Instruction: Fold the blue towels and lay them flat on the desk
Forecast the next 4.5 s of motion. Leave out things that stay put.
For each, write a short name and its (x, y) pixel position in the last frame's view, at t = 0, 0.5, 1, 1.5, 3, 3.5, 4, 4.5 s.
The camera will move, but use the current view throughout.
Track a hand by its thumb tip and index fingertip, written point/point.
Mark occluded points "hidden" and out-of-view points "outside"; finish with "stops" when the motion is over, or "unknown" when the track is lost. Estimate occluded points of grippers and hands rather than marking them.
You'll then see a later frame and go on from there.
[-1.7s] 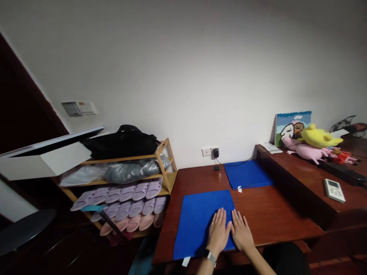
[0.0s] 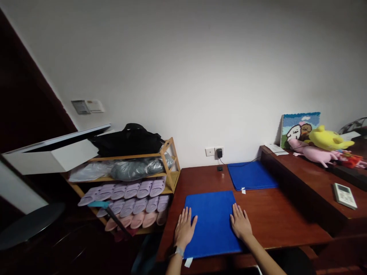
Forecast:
blue towel: (212, 222) (212, 222) (212, 222) (212, 222) (209, 223) (198, 224) stops
blue towel: (252, 176) (252, 176) (252, 176) (252, 176) (252, 176) (252, 176) (251, 176) (258, 197)
left hand: (196, 217)/(189, 208) (209, 211)/(203, 202) (206, 208)/(200, 201) (194, 209)/(187, 202) (195, 217)/(193, 207) (181, 219)/(181, 208) stops
right hand: (231, 215)/(233, 205) (228, 206)/(231, 197) (229, 206)/(232, 198) (226, 199)/(229, 191) (227, 206)/(227, 198) (232, 202)/(230, 196) (244, 185)/(244, 180) (248, 213)/(247, 203)

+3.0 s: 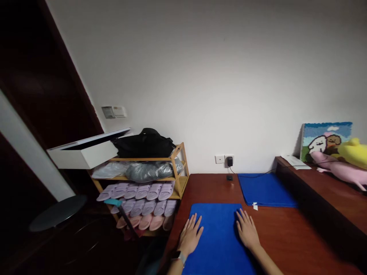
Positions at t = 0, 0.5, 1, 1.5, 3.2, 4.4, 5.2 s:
blue towel: (217, 238) (205, 236) (205, 233) (205, 233) (200, 251) (287, 243) (277, 235)
blue towel: (265, 189) (265, 189) (266, 189) (274, 215) (291, 234) (291, 234) hidden
left hand: (202, 228)/(201, 216) (188, 227)/(189, 216) (187, 227)/(189, 215) (188, 225)/(189, 214) (147, 258)/(156, 248) (251, 248)/(260, 249) (255, 240)/(260, 238)
right hand: (238, 221)/(237, 211) (244, 217)/(241, 209) (257, 199)/(257, 193) (261, 233)/(261, 220) (253, 252)/(245, 244) (339, 251)/(333, 249) (322, 251)/(315, 242)

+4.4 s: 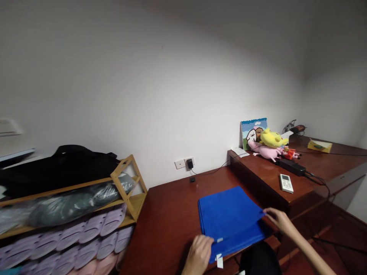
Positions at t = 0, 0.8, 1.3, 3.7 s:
blue towel: (234, 223) (229, 220) (227, 221) (220, 232)
left hand: (206, 243)/(214, 239) (211, 233)/(216, 229) (218, 232)/(213, 218) outside/(152, 268)
right hand: (264, 212)/(262, 212) (258, 218)/(255, 212) (249, 224)/(247, 214) (233, 260)/(224, 255)

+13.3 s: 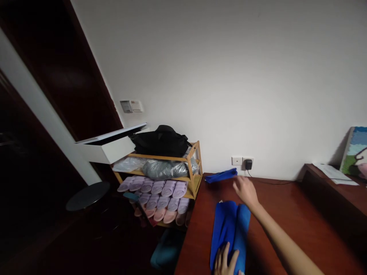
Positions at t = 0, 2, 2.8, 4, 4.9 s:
blue towel: hidden (247, 270) outside (260, 253) (260, 253)

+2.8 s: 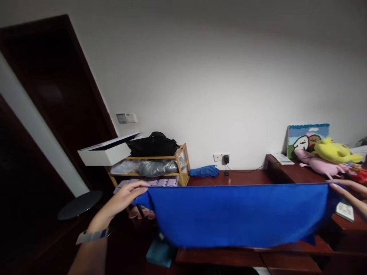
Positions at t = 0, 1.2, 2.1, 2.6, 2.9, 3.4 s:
blue towel: (238, 214) (233, 221) stops
left hand: (150, 186)/(151, 186) (192, 230)/(191, 217) (198, 202)/(196, 195) (194, 199)/(193, 194) stops
right hand: (333, 189)/(327, 181) (275, 237)/(271, 224) (240, 201)/(240, 195) (266, 201)/(266, 196) (238, 197)/(239, 192) (265, 203)/(267, 197)

